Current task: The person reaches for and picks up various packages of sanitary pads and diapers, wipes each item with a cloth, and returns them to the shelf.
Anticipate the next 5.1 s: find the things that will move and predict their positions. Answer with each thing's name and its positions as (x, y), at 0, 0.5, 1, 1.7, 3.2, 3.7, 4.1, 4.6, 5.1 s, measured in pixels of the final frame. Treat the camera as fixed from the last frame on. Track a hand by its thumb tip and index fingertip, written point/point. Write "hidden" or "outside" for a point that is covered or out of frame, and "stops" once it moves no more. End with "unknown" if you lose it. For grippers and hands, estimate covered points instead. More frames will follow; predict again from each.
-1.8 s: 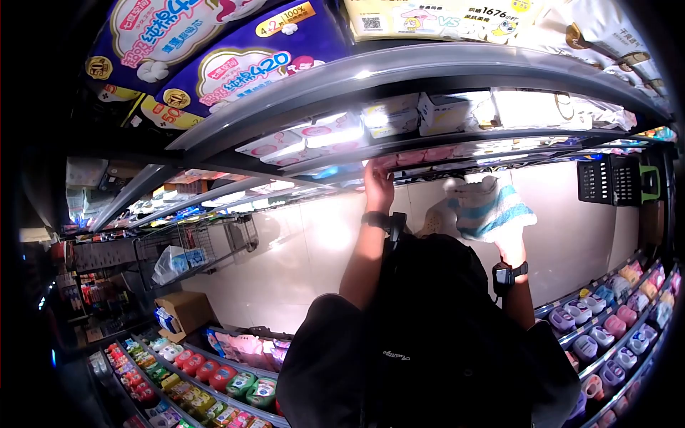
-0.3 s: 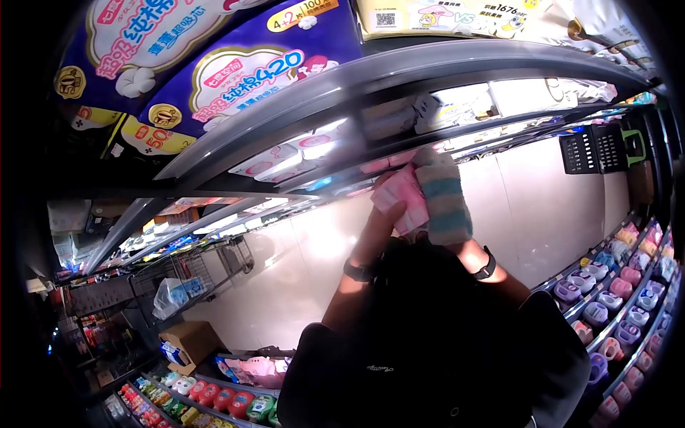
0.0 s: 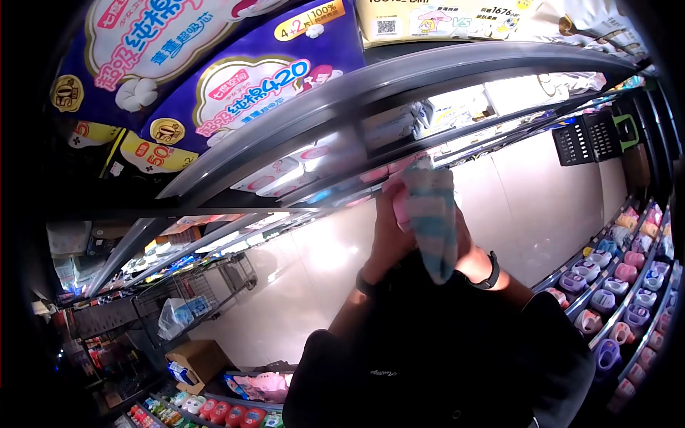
blue and white striped cloth: (431, 217) (456, 214) (468, 211) (519, 172) (487, 180) (488, 176) (493, 181) (495, 186) (498, 189)
small pink sanitary pad pack: (405, 205) (417, 242) (428, 182) (504, 197) (480, 209) (401, 202) (379, 186) (372, 179) (374, 177)
left hand: (424, 210)/(404, 181) (435, 258)/(414, 202) (441, 195)/(415, 175) (506, 231)/(469, 180) (484, 234)/(462, 192) (396, 204)/(385, 197) (375, 187)/(362, 191) (370, 176)/(355, 188) (374, 164)/(356, 180)
right hand: (421, 230)/(420, 193) (453, 206)/(442, 170) (474, 218)/(460, 191) (495, 191)/(487, 171) (483, 191)/(471, 171) (501, 168)/(487, 158) (507, 172)/(492, 164) (520, 178)/(505, 169) (521, 184)/(508, 174)

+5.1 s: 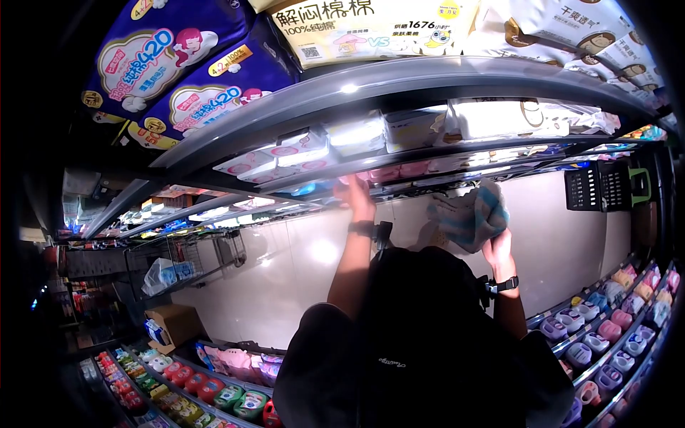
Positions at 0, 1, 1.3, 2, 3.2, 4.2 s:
blue and white striped cloth: (472, 216) (484, 209) (501, 203) (526, 202) (519, 205) (520, 211)
left hand: (352, 170)/(338, 182) (363, 181)/(347, 189) (412, 179)/(417, 181) (407, 164)/(412, 164) (411, 156)/(411, 160) (410, 157)/(413, 160)
right hand: (497, 216)/(486, 203) (511, 205)/(497, 193) (524, 203)/(511, 190) (547, 197)/(535, 188) (542, 203)/(530, 192) (546, 210)/(534, 198)

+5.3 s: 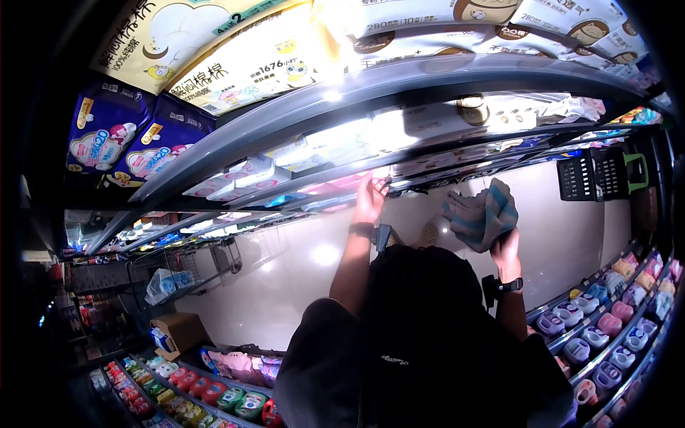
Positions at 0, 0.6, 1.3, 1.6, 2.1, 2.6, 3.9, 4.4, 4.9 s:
blue and white striped cloth: (481, 215) (473, 210) (435, 212) (461, 211) (414, 229) (395, 226) (470, 216) (501, 206) (510, 200)
small pink sanitary pad pack: (376, 178) (369, 189) (400, 197) (412, 240) (373, 228) (358, 247) (363, 194) (382, 181) (395, 179)
left hand: (370, 172)/(375, 173) (363, 198)/(370, 184) (416, 224)/(407, 187) (407, 269)/(412, 203) (382, 254)/(390, 202) (375, 265)/(379, 212) (368, 198)/(375, 200) (361, 175)/(374, 173) (371, 168)/(377, 171)
right hand: (509, 214)/(497, 202) (502, 208)/(490, 196) (434, 208)/(426, 189) (421, 228)/(423, 198) (415, 217)/(401, 201) (399, 216)/(393, 188) (475, 235)/(487, 212) (527, 216)/(515, 202) (508, 224)/(515, 204)

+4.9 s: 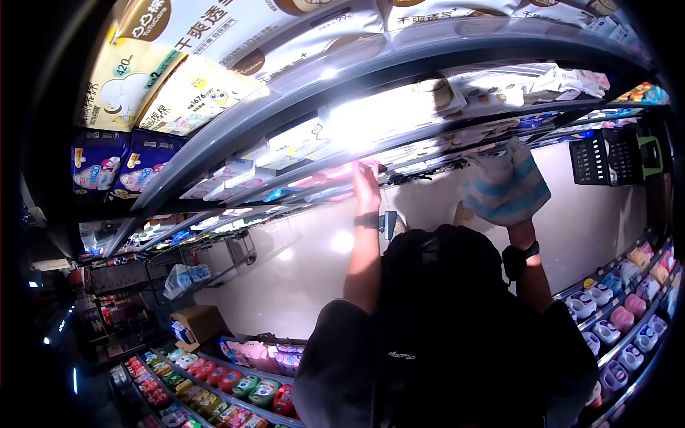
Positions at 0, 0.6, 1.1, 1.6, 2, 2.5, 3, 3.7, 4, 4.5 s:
blue and white striped cloth: (505, 186) (499, 186) (502, 184) (512, 184) (530, 188) (521, 184) (517, 186) (458, 186) (461, 201) (502, 209)
white pad pack with gold cat logo: hidden hidden (401, 156) (401, 156) (402, 153) (392, 154) (394, 166) (422, 194) (443, 201) (473, 187)
left hand: (355, 159)/(363, 162) (353, 155)/(370, 158) (367, 162)/(371, 164) (427, 154)/(371, 154) (422, 139)/(372, 151) (413, 149)/(366, 156) (412, 181)/(369, 168) (457, 206)/(438, 168) (465, 219)/(446, 172) (464, 225)/(440, 169)
right hand: (503, 213)/(510, 191) (499, 212)/(507, 189) (503, 207)/(513, 184) (516, 206)/(526, 185) (531, 215)/(535, 198) (523, 208)/(535, 186) (519, 208)/(530, 188) (456, 208)/(445, 189) (474, 190)/(467, 164) (485, 225)/(482, 210)

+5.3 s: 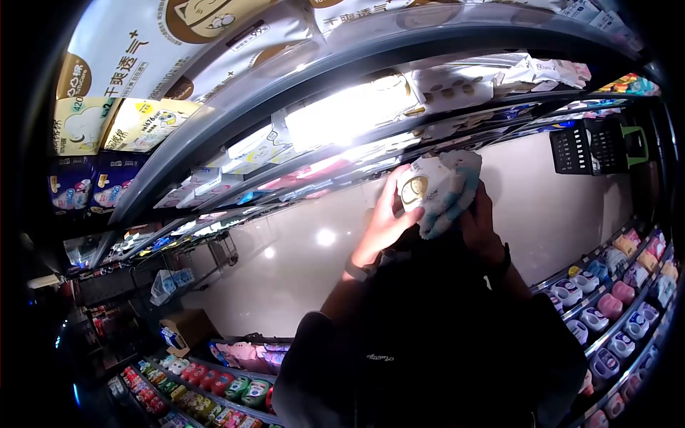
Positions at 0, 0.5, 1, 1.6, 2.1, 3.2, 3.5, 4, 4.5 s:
blue and white striped cloth: (454, 195) (452, 182) (475, 171) (487, 176) (502, 170) (538, 167) stops
white pad pack with gold cat logo: (423, 188) (418, 201) (391, 185) (353, 156) (353, 155) (368, 152) stops
white pad pack with gold cat logo: hidden hidden hidden hidden (406, 139) (406, 139) (410, 137) (416, 133) (451, 149)
left hand: (422, 212)/(406, 164) (412, 232)/(402, 171) (384, 199)/(362, 164) (375, 155)/(331, 155) (376, 147)/(327, 159) (436, 123)/(439, 131) (438, 120)/(440, 128) (439, 118)/(440, 125) (460, 149)/(460, 146)
right hand: (458, 203)/(458, 170) (444, 171)/(432, 156) (478, 183)/(488, 159) (490, 192)/(505, 171) (500, 184)/(507, 167) (564, 174)/(553, 158) (565, 172)/(552, 159) (565, 176)/(559, 161) (558, 168)/(547, 157)

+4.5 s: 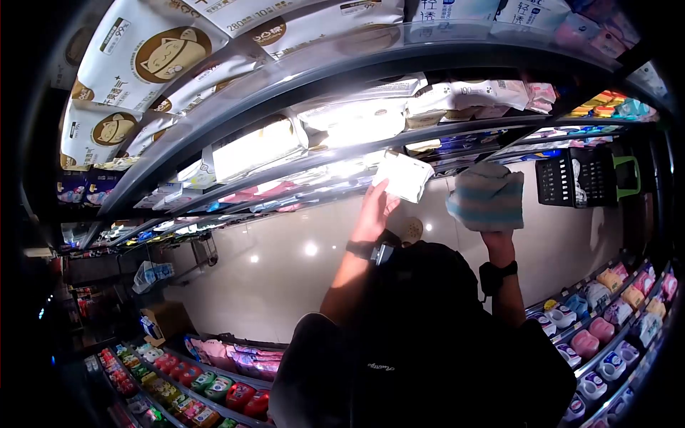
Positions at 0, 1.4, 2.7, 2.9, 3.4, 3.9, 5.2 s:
blue and white striped cloth: (487, 198) (426, 212) (488, 208) (505, 193) (520, 196) (508, 193) (499, 183)
white pad pack with gold cat logo: (404, 177) (395, 197) (439, 216) (454, 211) (371, 165) (361, 168) (335, 174)
left hand: (385, 181)/(390, 177) (361, 227)/(342, 192) (466, 232)/(455, 201) (463, 216)/(454, 192) (379, 170)/(376, 174) (380, 147)/(369, 150) (350, 169)/(321, 169)
right hand: (505, 203)/(494, 191) (391, 216)/(405, 188) (500, 202)/(487, 185) (513, 186)/(502, 175) (546, 187)/(532, 172) (536, 187)/(523, 174) (530, 174)/(517, 161)

